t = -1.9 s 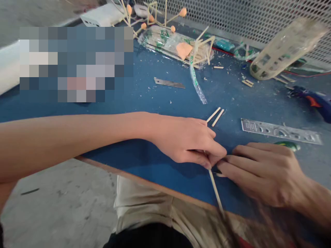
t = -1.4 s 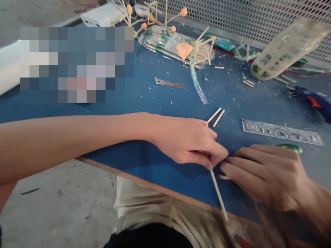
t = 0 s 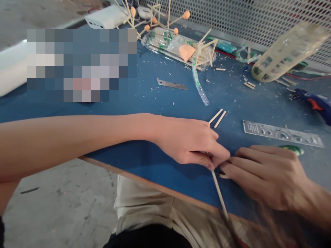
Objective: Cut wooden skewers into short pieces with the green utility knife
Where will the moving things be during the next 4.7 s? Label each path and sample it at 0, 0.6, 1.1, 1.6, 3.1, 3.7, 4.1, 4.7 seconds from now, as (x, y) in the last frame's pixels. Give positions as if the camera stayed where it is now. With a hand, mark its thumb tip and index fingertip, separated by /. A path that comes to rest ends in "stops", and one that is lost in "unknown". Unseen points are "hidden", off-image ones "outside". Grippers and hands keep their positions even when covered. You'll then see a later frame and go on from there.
right hand: (234, 173)/(225, 171) (234, 172)/(224, 170) (234, 173)/(224, 171) (233, 171)/(226, 173) (238, 178)/(221, 172) (243, 173)/(228, 175) (242, 173)/(228, 174) (237, 173)/(227, 175)

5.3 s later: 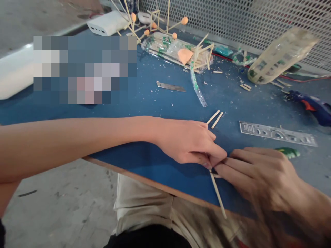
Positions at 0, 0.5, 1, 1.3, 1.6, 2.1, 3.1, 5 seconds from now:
long wooden skewer: (214, 180) (215, 181) (214, 181) (214, 180) (223, 173) (217, 156) (225, 155) hidden
green utility knife: (282, 151) (280, 146) (280, 146) (280, 149) (278, 140) (256, 158) (252, 158) hidden
left hand: (212, 168)/(204, 170) (214, 170)/(205, 172) (213, 168)/(206, 171) (212, 169)/(205, 169) (219, 162)/(213, 164) (189, 100)/(185, 83) (122, 78)/(113, 51) (116, 80)/(115, 60)
right hand: (231, 172)/(219, 171) (233, 169)/(224, 170) (234, 170)/(224, 170) (233, 173)/(222, 173) (225, 185)/(229, 167) (234, 166)/(230, 167) (242, 163)/(241, 172) unknown

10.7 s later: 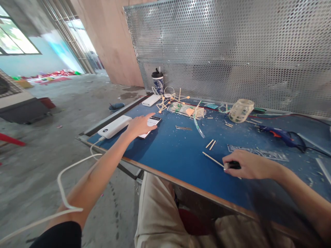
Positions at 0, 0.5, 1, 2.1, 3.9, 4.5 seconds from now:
long wooden skewer: (220, 164) hidden hidden (209, 171) (207, 173) (207, 174)
green utility knife: (235, 165) hidden hidden (258, 138) hidden (237, 152)
left hand: (158, 125)/(153, 113) (159, 126)/(154, 119) (186, 143)/(187, 136) (208, 171)/(212, 177) (205, 168)/(204, 170) (205, 168)/(204, 171)

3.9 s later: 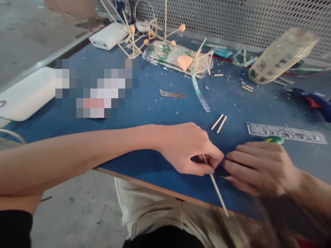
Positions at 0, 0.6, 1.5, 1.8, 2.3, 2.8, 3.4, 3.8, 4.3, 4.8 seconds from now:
green utility knife: hidden (271, 146) (271, 150) (271, 149) (272, 149) (272, 150) (272, 150) (273, 151) stops
left hand: (209, 170)/(207, 173) (210, 169)/(207, 174) (211, 170)/(207, 173) (211, 169)/(206, 176) (210, 170)/(206, 176) (208, 170)/(205, 176) (212, 176)/(208, 175) (212, 177)/(208, 177) (211, 176)/(206, 179) (212, 175)/(208, 177)

